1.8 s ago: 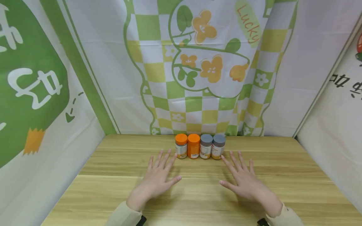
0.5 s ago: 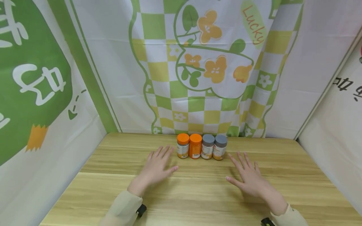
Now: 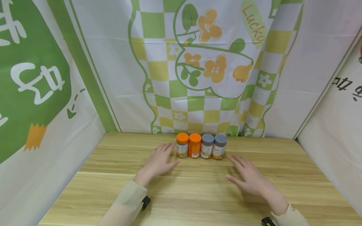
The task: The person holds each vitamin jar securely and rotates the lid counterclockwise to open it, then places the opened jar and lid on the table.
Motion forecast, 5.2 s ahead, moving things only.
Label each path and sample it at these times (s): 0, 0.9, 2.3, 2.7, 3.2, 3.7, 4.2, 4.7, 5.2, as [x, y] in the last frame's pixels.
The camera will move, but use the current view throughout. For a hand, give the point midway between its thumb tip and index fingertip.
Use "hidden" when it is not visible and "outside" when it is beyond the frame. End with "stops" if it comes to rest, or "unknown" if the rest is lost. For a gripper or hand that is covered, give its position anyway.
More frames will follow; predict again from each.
gray vitamin jar with white label and orange lid: [183, 149] [183, 149] [183, 149] [182, 149] [181, 150] [182, 151] [185, 152] [187, 154] [190, 157]
orange screw lid: [182, 137] [182, 137] [182, 137] [182, 138] [181, 138] [183, 138] [187, 140] [192, 142] [195, 146]
left hand: [173, 150] [175, 146] [179, 147] [179, 147] [179, 148] [179, 148] [182, 151] [184, 154] [185, 159]

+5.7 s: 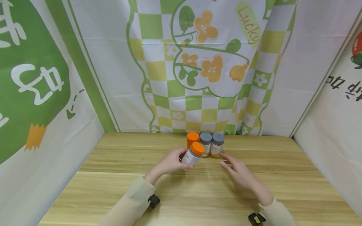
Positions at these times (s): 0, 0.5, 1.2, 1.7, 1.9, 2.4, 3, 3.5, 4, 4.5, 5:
gray vitamin jar with white label and orange lid: [191, 158] [194, 160] [197, 163] [199, 165] [200, 165] [200, 167] [200, 165] [200, 165] stops
orange screw lid: [197, 148] [203, 152] [207, 156] [209, 158] [210, 159] [211, 160] [211, 160] stops
left hand: [187, 160] [189, 164] [193, 166] stops
right hand: [215, 157] [213, 155] [209, 152] [206, 151] stops

